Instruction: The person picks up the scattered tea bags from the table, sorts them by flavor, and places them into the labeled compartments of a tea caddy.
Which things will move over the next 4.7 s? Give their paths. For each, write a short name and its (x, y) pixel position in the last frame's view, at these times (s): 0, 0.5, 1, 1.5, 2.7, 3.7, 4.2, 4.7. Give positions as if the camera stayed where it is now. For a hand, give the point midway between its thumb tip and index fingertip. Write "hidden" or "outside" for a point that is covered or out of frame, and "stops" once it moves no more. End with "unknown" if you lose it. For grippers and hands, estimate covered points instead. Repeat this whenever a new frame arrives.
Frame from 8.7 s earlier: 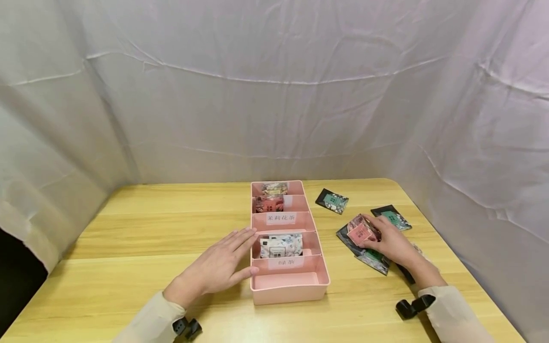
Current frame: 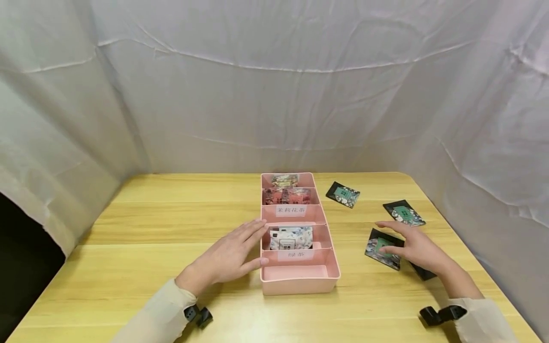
black tea bag with green label: (383, 249) (384, 249) (384, 249) (380, 249) (385, 247) (382, 234) (380, 230) (376, 228)
right hand: (378, 236) (380, 243) (376, 243) (372, 243) (376, 240) (381, 226) (383, 215) (382, 212)

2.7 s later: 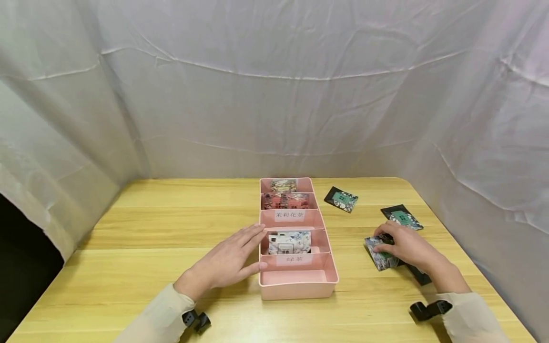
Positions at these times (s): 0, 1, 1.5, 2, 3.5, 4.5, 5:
black tea bag with green label: (383, 251) (380, 237) (377, 234) (374, 232) (328, 240) (307, 260) (298, 268)
right hand: (374, 244) (379, 230) (381, 219) (380, 216) (342, 225) (318, 243) (309, 254)

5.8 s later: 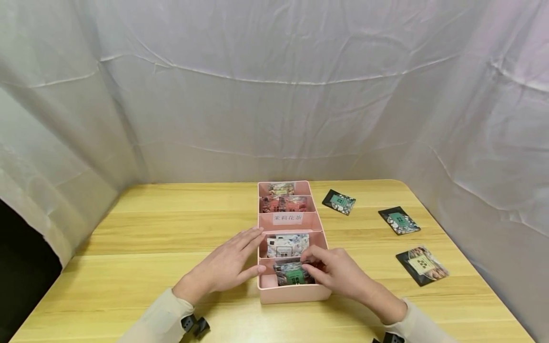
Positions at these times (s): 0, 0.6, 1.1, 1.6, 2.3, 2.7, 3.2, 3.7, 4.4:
right hand: (303, 265) (303, 266) (311, 257) (325, 242) (358, 236) (376, 239) (398, 239) (410, 243) (413, 250)

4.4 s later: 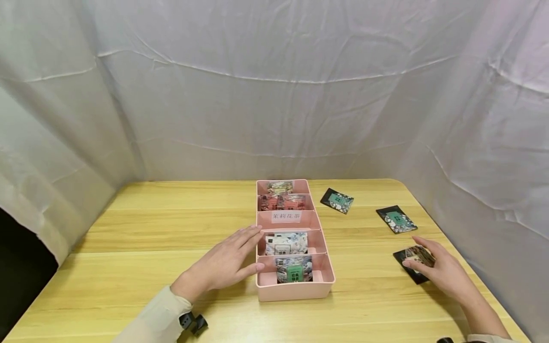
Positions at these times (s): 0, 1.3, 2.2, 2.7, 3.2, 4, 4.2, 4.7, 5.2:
black tea bag with yellow label: (417, 263) (419, 262) (412, 256) (409, 255) (403, 250) (392, 244) (387, 241) (377, 230) (364, 222)
right hand: (410, 249) (423, 255) (413, 250) (411, 246) (409, 241) (399, 237) (395, 233) (385, 224) (371, 214)

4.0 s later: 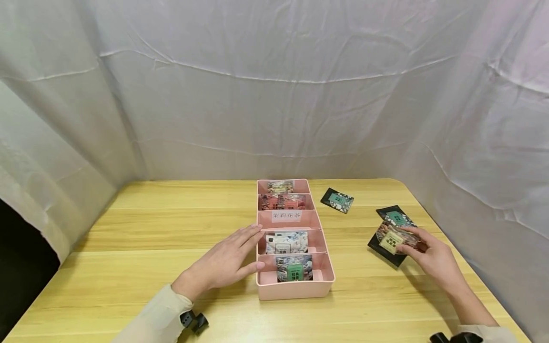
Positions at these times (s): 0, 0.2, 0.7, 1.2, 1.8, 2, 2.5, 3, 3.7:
black tea bag with yellow label: (392, 243) (387, 240) (377, 230) (363, 221) (342, 210) (336, 205) (324, 194) (318, 181) (307, 171)
right hand: (399, 237) (395, 233) (385, 223) (371, 214) (353, 199) (347, 194) (336, 184) (328, 171) (317, 161)

